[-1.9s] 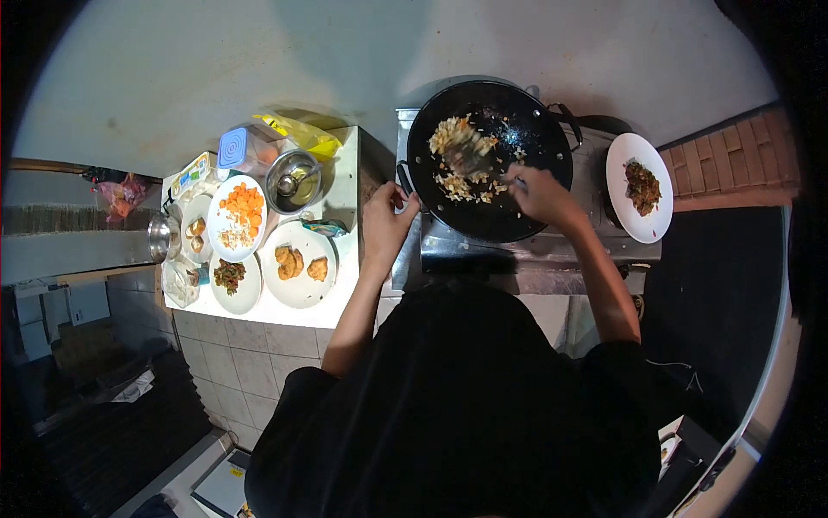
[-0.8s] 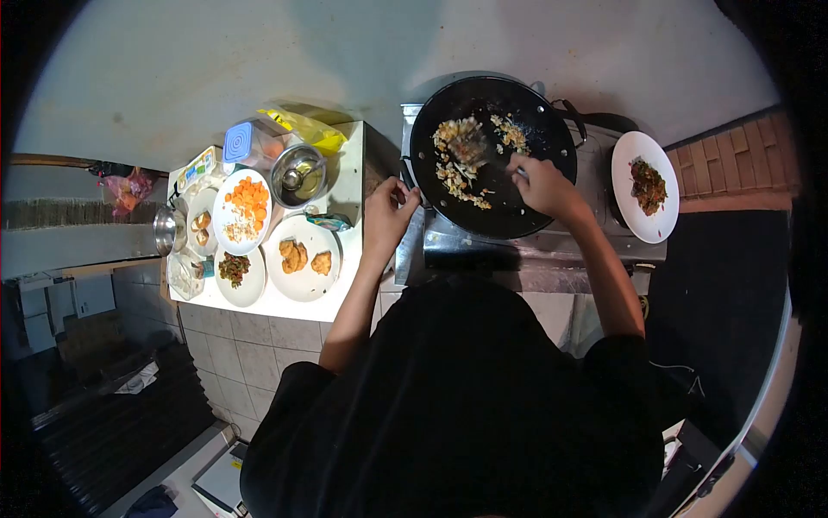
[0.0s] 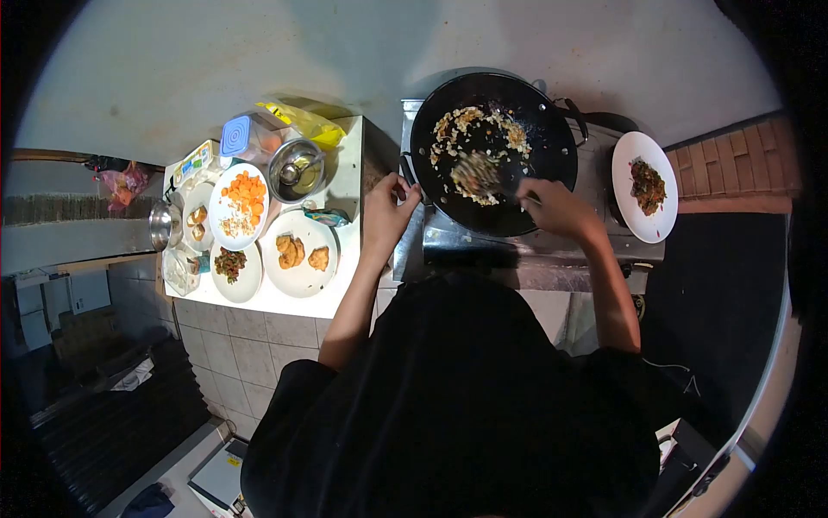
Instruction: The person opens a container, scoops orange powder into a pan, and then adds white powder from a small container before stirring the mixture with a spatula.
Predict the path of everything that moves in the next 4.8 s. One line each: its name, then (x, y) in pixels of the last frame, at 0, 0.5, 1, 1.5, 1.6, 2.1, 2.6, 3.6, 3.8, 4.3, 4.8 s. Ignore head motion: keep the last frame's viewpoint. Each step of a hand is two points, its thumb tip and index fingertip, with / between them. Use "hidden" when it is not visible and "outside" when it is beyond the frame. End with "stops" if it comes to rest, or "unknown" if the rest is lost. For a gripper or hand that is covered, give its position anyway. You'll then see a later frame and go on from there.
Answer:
metal slotted spatula: (497, 184) (490, 165) (506, 169) (521, 150) (534, 141) (499, 165) (487, 183) (506, 175) (495, 176) (514, 174) (510, 185)
right hand: (526, 194)/(523, 187) (523, 188)/(516, 182) (534, 175)/(529, 172) (556, 166)/(551, 162) (561, 161)/(556, 159) (532, 191)/(529, 186) (526, 190)/(523, 188) (536, 200)/(531, 193) (522, 198)/(518, 192) (538, 202)/(534, 195) (537, 196)/(533, 192)

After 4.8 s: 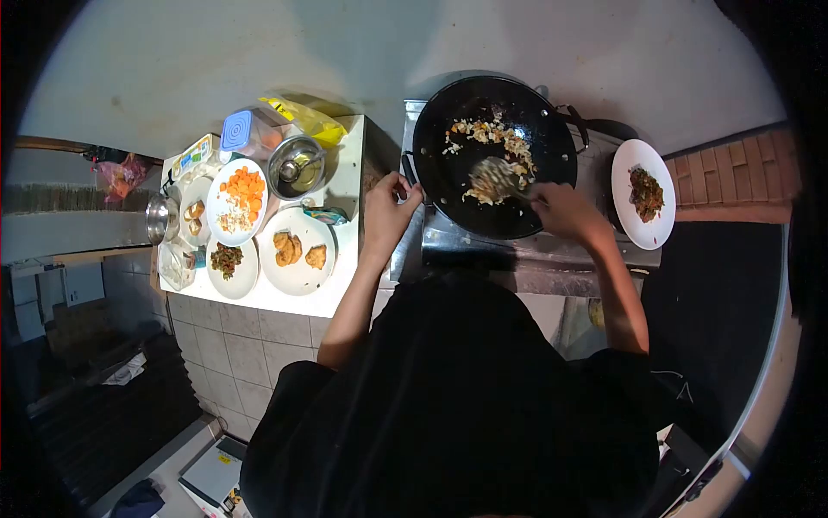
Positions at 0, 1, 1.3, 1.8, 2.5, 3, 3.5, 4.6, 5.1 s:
metal slotted spatula: (511, 188) (519, 171) (518, 169) (492, 163) (509, 165) (527, 164) (529, 159) (503, 131) (528, 156)
right hand: (538, 199)/(534, 196) (537, 189)/(536, 188) (538, 187)/(534, 183) (529, 190)/(523, 185) (532, 186)/(529, 182) (562, 203)/(562, 184) (574, 198)/(566, 167) (557, 136)/(552, 126) (573, 147)/(574, 145)

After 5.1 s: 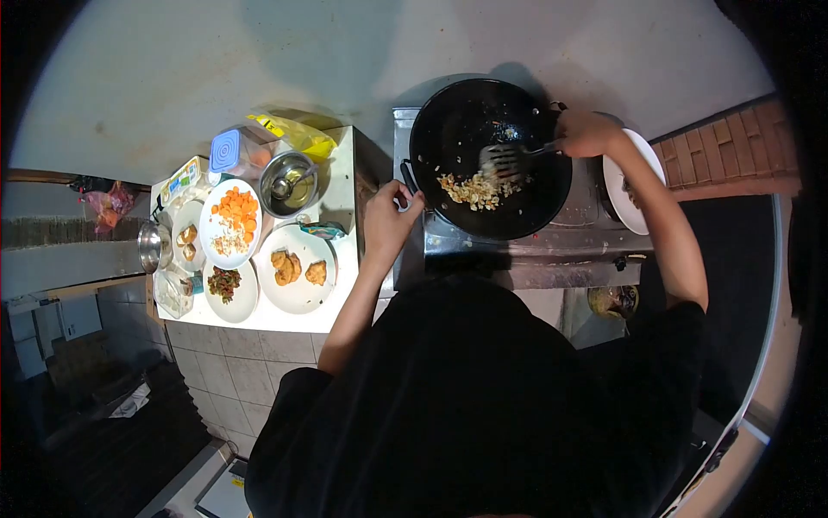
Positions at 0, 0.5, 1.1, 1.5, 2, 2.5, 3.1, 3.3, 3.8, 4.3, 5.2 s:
metal slotted spatula: (524, 155) (489, 186) (517, 156) (497, 184) (503, 183) (510, 177) (514, 181) (491, 156) (525, 188) (529, 216) hidden
left hand: (419, 195)/(405, 201) (419, 191)/(402, 198) (416, 190)/(402, 197) (417, 189)/(404, 195) (442, 198)/(425, 191) (654, 467)/(669, 466) (415, 190)/(404, 187) (413, 180)/(399, 179) (391, 219)/(385, 229) (379, 371)/(380, 375) (357, 484)/(347, 468)
right hand: (568, 144)/(568, 142) (525, 196)/(526, 210) (553, 198)/(550, 172) (533, 199)/(520, 184) (542, 195)/(529, 185) (543, 191)/(534, 182) (545, 190)/(538, 185) (531, 177)/(527, 175) (554, 199)/(551, 189) (565, 219)/(568, 202) (383, 442)/(378, 436)

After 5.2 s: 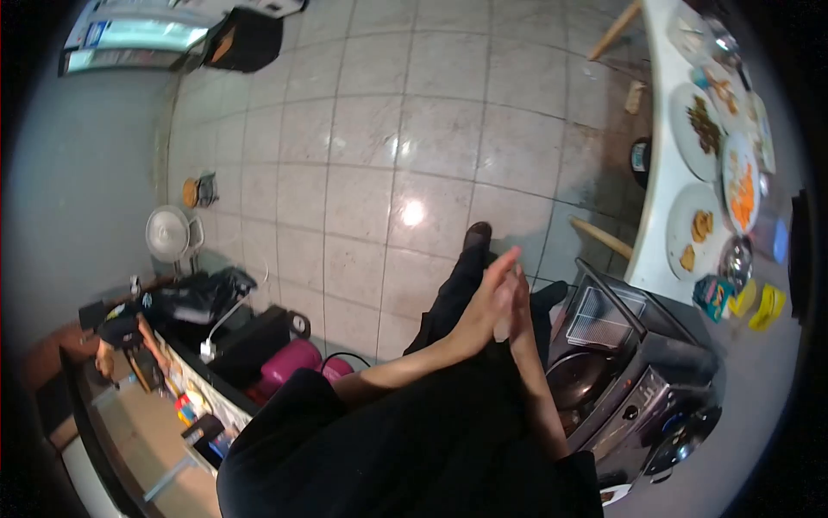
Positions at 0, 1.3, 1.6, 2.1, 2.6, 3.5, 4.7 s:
metal slotted spatula: hidden (660, 464) (669, 462) (690, 462) (681, 467) (685, 462) (679, 472)
left hand: (514, 301)/(528, 264) (713, 424)/(722, 415) (710, 420)/(718, 415) stops
right hand: (512, 290)/(506, 268) (647, 484)/(647, 480) (669, 473)/(667, 473) (685, 475)/(687, 475) (673, 479)/(678, 478) (684, 477)/(685, 474) (663, 488)/(672, 485)

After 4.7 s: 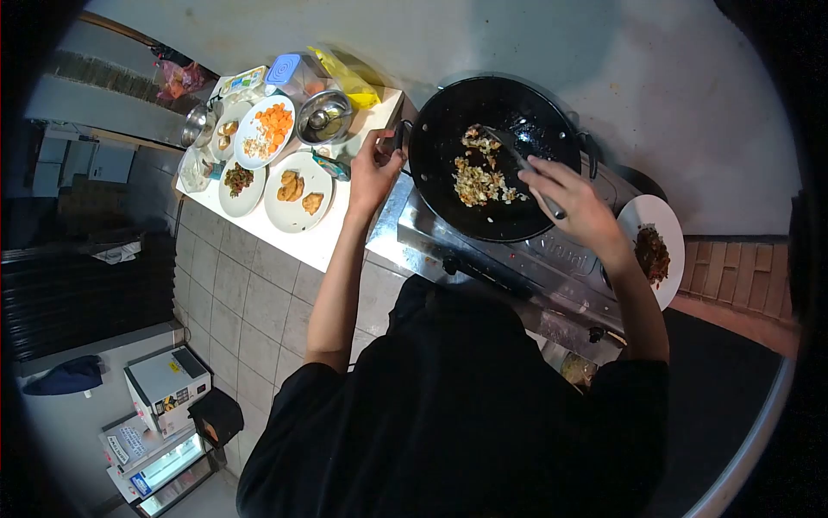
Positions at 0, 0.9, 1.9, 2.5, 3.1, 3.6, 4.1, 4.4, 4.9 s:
metal slotted spatula: (516, 158) (532, 159) (540, 135) (524, 149) (541, 159) (510, 178) (494, 195) (513, 189) (496, 184)
right hand: (541, 192)/(531, 171) (560, 206)/(538, 180) (560, 150)/(556, 137) (551, 135)/(545, 137) (560, 135)/(557, 140) (532, 173)/(530, 179) (501, 203)/(506, 200) (527, 193)/(528, 193) (517, 169)/(510, 181)

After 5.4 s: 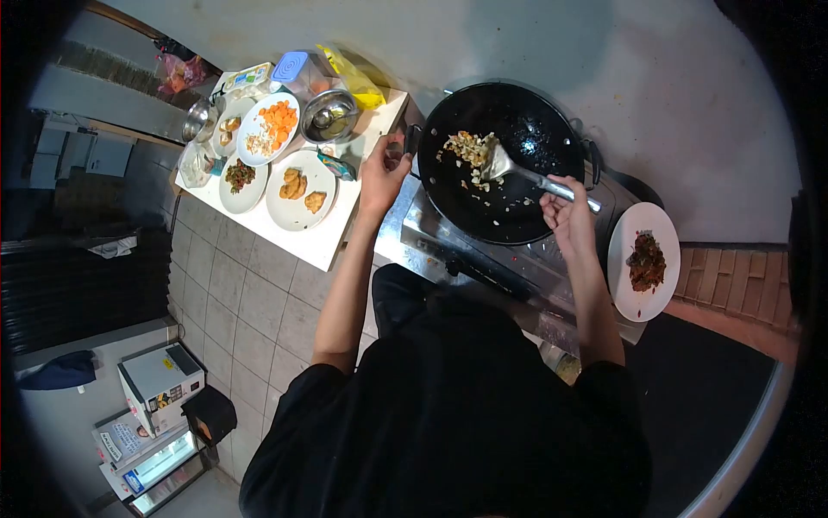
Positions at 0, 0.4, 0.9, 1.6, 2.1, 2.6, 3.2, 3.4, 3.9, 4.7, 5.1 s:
metal slotted spatula: (530, 177) (512, 171) (498, 176) (502, 185) (497, 170) (477, 175) (494, 173) (478, 163) (493, 180) (494, 183) (484, 197)
right hand: (568, 177)/(547, 177) (530, 178)/(521, 177) (500, 200)/(503, 197) (501, 199)/(504, 199) (500, 188)/(502, 189) (487, 190)/(492, 192) (490, 190)/(495, 189) (486, 181)/(490, 182) (495, 194)/(497, 194) (489, 202)/(489, 195) (483, 214)/(486, 199)

